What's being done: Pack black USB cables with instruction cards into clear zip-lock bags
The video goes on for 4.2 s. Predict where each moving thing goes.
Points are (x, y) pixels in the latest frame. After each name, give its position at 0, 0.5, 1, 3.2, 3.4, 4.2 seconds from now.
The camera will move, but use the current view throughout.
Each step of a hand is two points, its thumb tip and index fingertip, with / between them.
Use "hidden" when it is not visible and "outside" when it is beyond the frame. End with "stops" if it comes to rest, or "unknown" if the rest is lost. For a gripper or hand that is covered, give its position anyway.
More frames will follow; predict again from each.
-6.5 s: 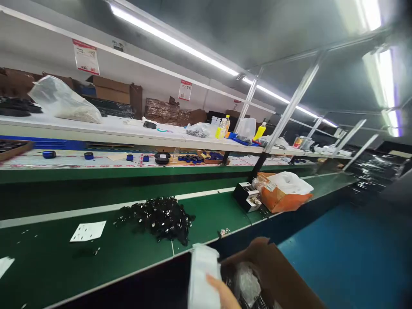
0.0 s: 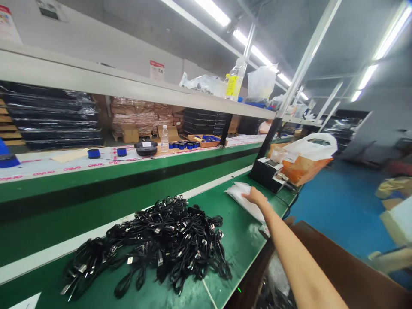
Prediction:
long pack of plastic bags: (246, 203) (237, 211) (220, 225) stops
clear pack of zip-lock bags with red seal: (245, 196) (230, 190) outside outside hidden hidden
right hand: (245, 189)/(247, 187) (233, 186)/(232, 190) outside outside unknown

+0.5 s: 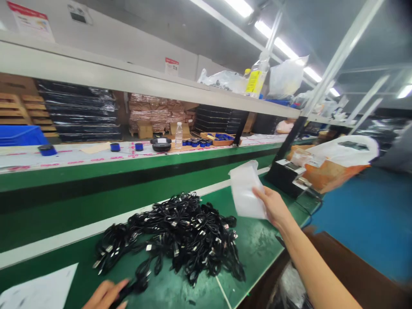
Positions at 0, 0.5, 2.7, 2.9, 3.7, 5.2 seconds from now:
long pack of plastic bags: (253, 212) (238, 225) (238, 225) (238, 225) (238, 225) hidden
clear pack of zip-lock bags with red seal: (247, 191) outside outside hidden hidden outside
right hand: (251, 187)/(249, 190) outside outside outside outside outside

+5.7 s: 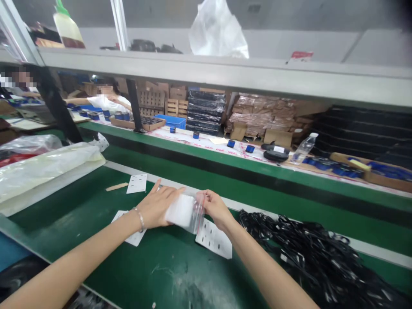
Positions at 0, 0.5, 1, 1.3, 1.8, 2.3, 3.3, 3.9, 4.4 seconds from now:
clear pack of zip-lock bags with red seal: (182, 210) (176, 203) (176, 203) (177, 202) (174, 202) (167, 199) stops
loose stack of clear zip-lock bags: hidden hidden hidden hidden (198, 202) (204, 205) (227, 293) (226, 293) (223, 293)
left hand: (172, 219)/(185, 191) (170, 205)/(175, 190) (177, 212)/(180, 192) (176, 213)/(178, 192) (175, 212)/(178, 190) (170, 214)/(176, 189) (215, 286)/(212, 251) (224, 300)/(227, 275) (219, 277)/(218, 277)
right hand: (195, 195)/(195, 198) (188, 200)/(190, 201) (182, 203)/(184, 204) (188, 200)/(189, 201) (195, 199)/(195, 200) (209, 202)/(209, 201) (260, 306)/(256, 277) (242, 297)/(242, 275) (239, 297)/(240, 272)

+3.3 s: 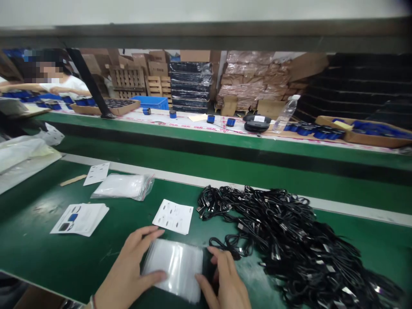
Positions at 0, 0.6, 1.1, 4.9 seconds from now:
loose stack of clear zip-lock bags: (175, 268) (160, 262) (156, 263) (131, 263)
left hand: (160, 264)/(162, 233) (170, 275)/(174, 253) (166, 255)/(166, 255) unknown
right hand: (205, 274)/(205, 249) (190, 269)/(193, 249) (186, 269)/(189, 248) (156, 204)/(174, 192)

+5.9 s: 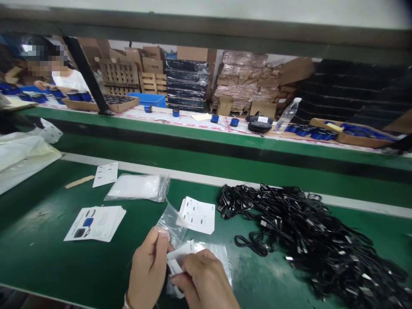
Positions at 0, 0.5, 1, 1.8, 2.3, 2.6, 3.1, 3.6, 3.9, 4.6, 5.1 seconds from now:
single clear zip-lock bag: (171, 225) (168, 227) (156, 217) (167, 220) (177, 233) (182, 231) (187, 251) (192, 241) (194, 237) (199, 243) (207, 246)
white instruction card: (180, 264) (173, 278) (165, 261) (181, 262) (195, 257) (195, 248) (191, 251) (192, 240) (193, 235) (197, 239) (206, 242)
coiled black USB cable: (251, 245) (251, 245) (251, 245) (251, 245) (251, 245) (251, 245) (251, 245) (251, 243) (234, 272) (224, 269) (224, 273)
left hand: (164, 232)/(167, 251) (163, 235)/(162, 255) (150, 216)/(150, 234) (159, 226)/(163, 242) (179, 243)/(177, 262) (191, 253)/(192, 265) unknown
right hand: (181, 276)/(180, 284) (168, 292)/(180, 292) (165, 299)/(169, 255) (176, 273)/(181, 272) (200, 260)/(190, 253) (202, 263)/(189, 251) (206, 263)/(202, 260) (258, 244)/(251, 241) (238, 274)/(234, 272) (224, 276)/(216, 270) (222, 280)/(212, 283)

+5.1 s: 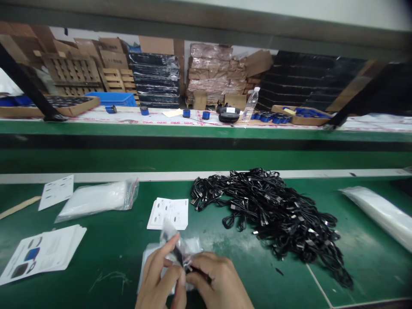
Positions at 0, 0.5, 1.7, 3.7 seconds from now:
single clear zip-lock bag: (175, 245) (189, 270) (175, 272) hidden
white instruction card: (174, 241) (187, 270) (172, 280) hidden
coiled black USB cable: (189, 267) (191, 277) (177, 279) hidden
right hand: (191, 273)/(181, 280) (192, 264)/(195, 271) (196, 255)/(195, 267) (180, 306)/(170, 290)

